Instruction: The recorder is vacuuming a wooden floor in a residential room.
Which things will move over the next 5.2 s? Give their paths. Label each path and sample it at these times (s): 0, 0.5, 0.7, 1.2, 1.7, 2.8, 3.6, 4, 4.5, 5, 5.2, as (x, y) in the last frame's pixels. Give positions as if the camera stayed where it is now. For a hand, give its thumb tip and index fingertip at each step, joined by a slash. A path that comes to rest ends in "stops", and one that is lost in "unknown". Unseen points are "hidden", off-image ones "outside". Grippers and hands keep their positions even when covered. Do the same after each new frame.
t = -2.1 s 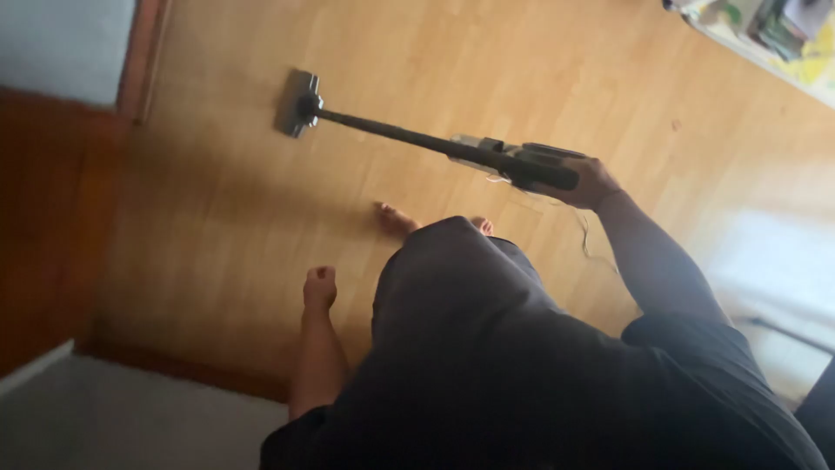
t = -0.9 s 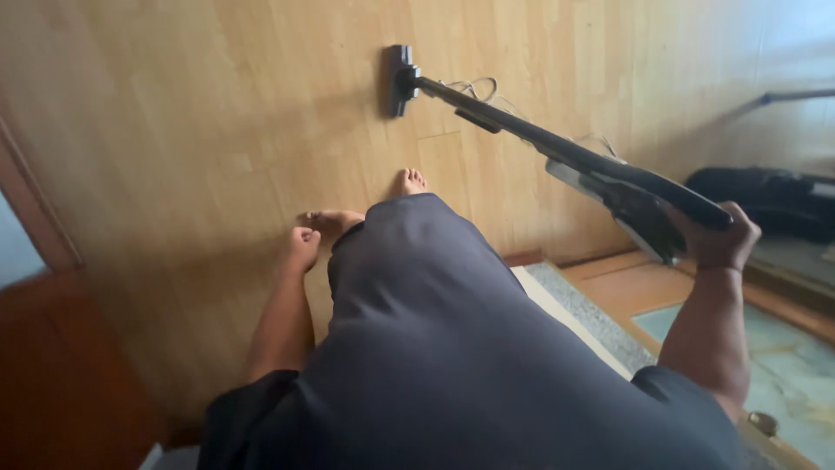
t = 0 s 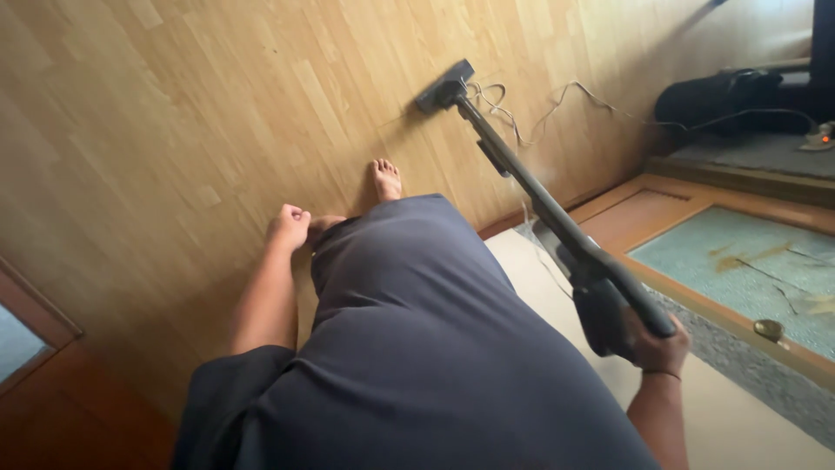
gray corded stick vacuum cleaner: (555, 225) (493, 173) (476, 137) (471, 56) outside (536, 117) (424, 223) (384, 155) (453, 53) outside outside
left hand: (308, 212)/(299, 211) (302, 224)/(292, 224) (301, 228)/(289, 230) (308, 239)/(299, 239) (310, 274)/(299, 278) (320, 209)/(309, 205) (243, 99)/(234, 95) outside (209, 4)/(202, 1) outside outside
right hand: (627, 309)/(644, 322) (540, 255)/(552, 258) (514, 235)/(526, 231) (490, 131)/(498, 126) (473, 43)/(484, 35) (571, 202)/(583, 191) (415, 337)/(429, 335) (351, 253)/(362, 266) (414, 113)/(414, 137) (516, 12)/(514, 33) outside/(541, 4)

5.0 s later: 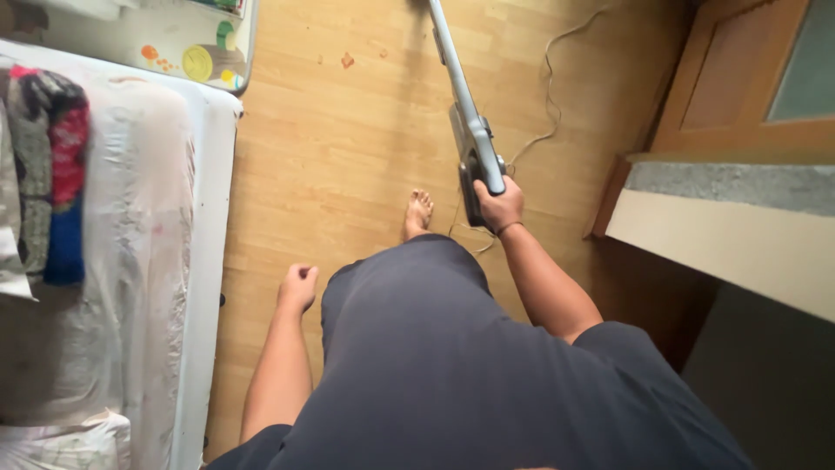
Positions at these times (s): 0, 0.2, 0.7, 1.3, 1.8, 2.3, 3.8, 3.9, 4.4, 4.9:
gray corded stick vacuum cleaner: (467, 117) (467, 87) (494, 148) (439, 278) (401, 276) (448, 178) (509, 201) (506, 210) (505, 172) (555, 102)
left hand: (315, 267)/(306, 268) (339, 229)/(332, 225) (296, 230)/(287, 228) (271, 172)/(266, 169) (273, 170)/(268, 163) (255, 164)/(249, 162) (280, 150)/(273, 148) (284, 150)/(277, 146) (282, 151)/(273, 148) (264, 167)/(255, 167)
right hand: (477, 180)/(488, 185) (471, 139)/(483, 148) (519, 213)/(534, 223) (447, 384)/(457, 397) (381, 393)/(385, 403) (442, 259)/(450, 272) (504, 283)/(514, 301) (494, 291)/(503, 309) (483, 239)/(491, 253) (529, 147)/(533, 166)

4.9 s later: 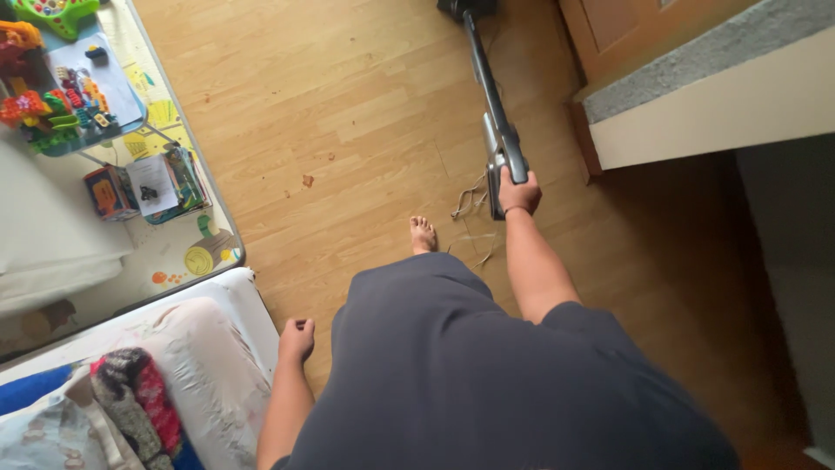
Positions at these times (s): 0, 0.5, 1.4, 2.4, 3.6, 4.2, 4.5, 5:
gray corded stick vacuum cleaner: (498, 120) (489, 59) (493, 83) (507, 232) (454, 128) (402, 42) (387, 63) (407, 129)
left hand: (312, 316)/(304, 320) (326, 317)/(319, 321) (336, 301)/(328, 304) (319, 282)/(310, 282) (329, 298)/(321, 301) (354, 324)/(347, 330) (355, 325)/(349, 330) (324, 311)/(318, 314)
right hand: (503, 165)/(516, 175) (486, 98)/(502, 106) (498, 131)/(502, 132) (572, 320)/(573, 316) (501, 185)/(505, 183) (430, 87)/(432, 87) (408, 104)/(409, 106) (445, 179)/(447, 178)

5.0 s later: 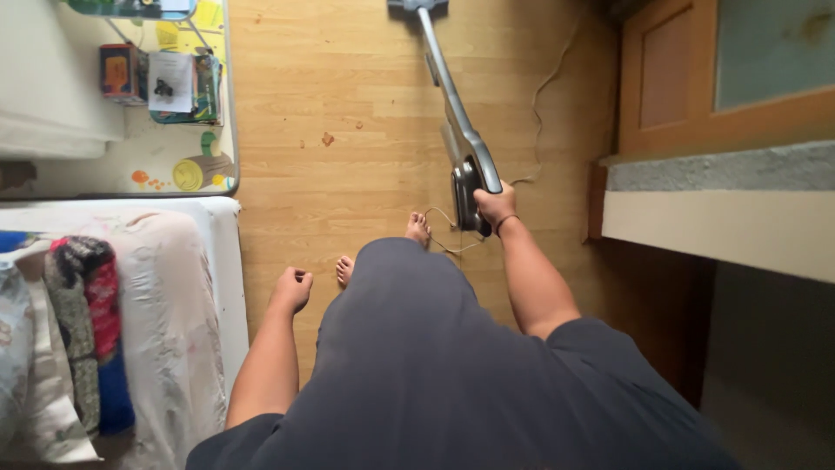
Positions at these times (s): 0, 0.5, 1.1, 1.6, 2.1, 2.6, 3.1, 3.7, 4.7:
gray corded stick vacuum cleaner: (461, 131) (450, 209) (472, 286) (528, 298) (456, 217) (431, 144) (387, 87) (288, 42) (323, 230)
left hand: (311, 272)/(302, 273) (301, 278)/(293, 276) (299, 266)/(292, 263) (304, 258)/(296, 256) (303, 267)/(295, 267) (308, 282)/(300, 284) (313, 281)/(306, 285) (192, 244)/(188, 248) (208, 228)/(205, 224)
right hand: (477, 190)/(479, 191) (490, 289)/(491, 285) (525, 388)/(526, 378) (615, 398)/(615, 387) (506, 296)/(509, 285) (474, 211)/(479, 206) (416, 147)/(421, 147) (308, 97)/(314, 97) (354, 317)/(357, 314)

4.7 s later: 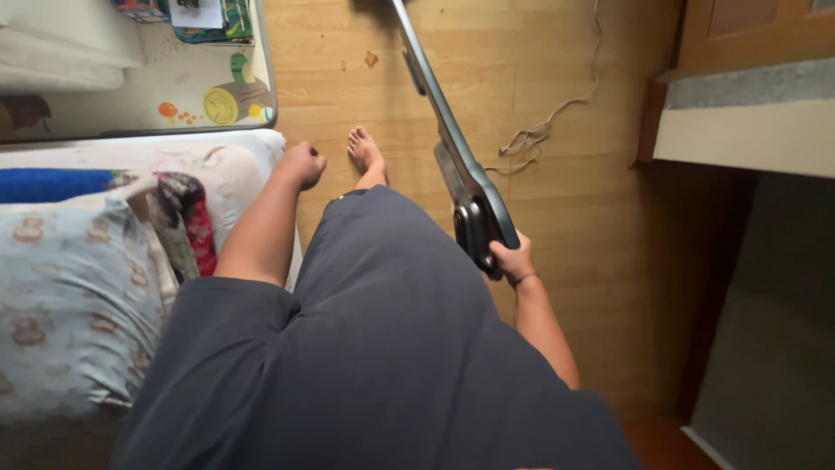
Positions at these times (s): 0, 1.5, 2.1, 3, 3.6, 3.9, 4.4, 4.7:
gray corded stick vacuum cleaner: (454, 154) (442, 243) (411, 224) (389, 256) (379, 203) (410, 228) (469, 278) (443, 269)
left hand: (323, 157)/(313, 153) (295, 226)/(287, 219) (286, 226)/(282, 222) (294, 228)/(288, 217) (289, 233)/(284, 227) (290, 225)/(284, 218) (292, 222)/(286, 220) (307, 212)/(298, 207)
right hand: (493, 242)/(495, 239) (511, 327)/(513, 316) (477, 304)/(479, 293) (462, 347)/(465, 344) (433, 293)/(436, 291) (476, 322)/(478, 319) (528, 379)/(540, 369) (481, 366)/(490, 363)

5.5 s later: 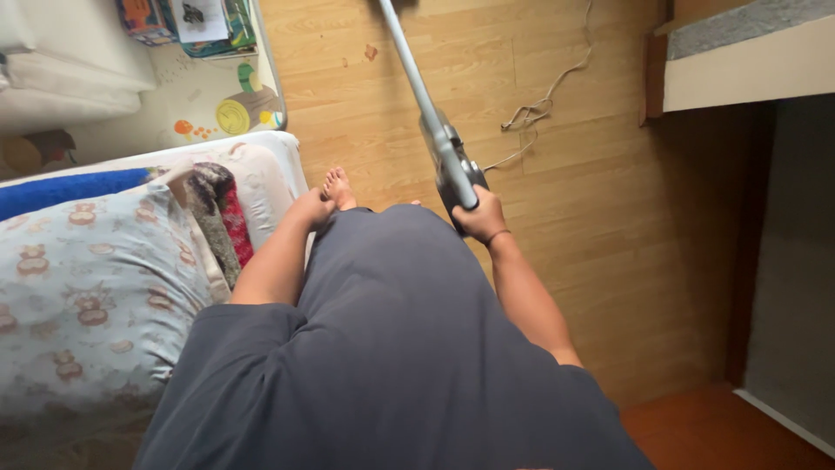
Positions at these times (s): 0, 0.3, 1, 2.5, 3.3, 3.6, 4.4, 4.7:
gray corded stick vacuum cleaner: (438, 137) (434, 173) (443, 227) (406, 202) (409, 157) (411, 177) (423, 152) (418, 175)
left hand: (333, 203)/(323, 199) (332, 200)/(322, 199) (338, 204)/(329, 193) (314, 202)/(307, 201) (290, 183)/(282, 183) (291, 202)/(283, 200) stops
right hand: (458, 202)/(464, 196) (476, 252)/(482, 245) (523, 313)/(528, 307) (484, 280)/(485, 281) (500, 233)/(504, 221) (497, 251)/(503, 243) (493, 220)/(503, 209) (486, 252)/(490, 244)

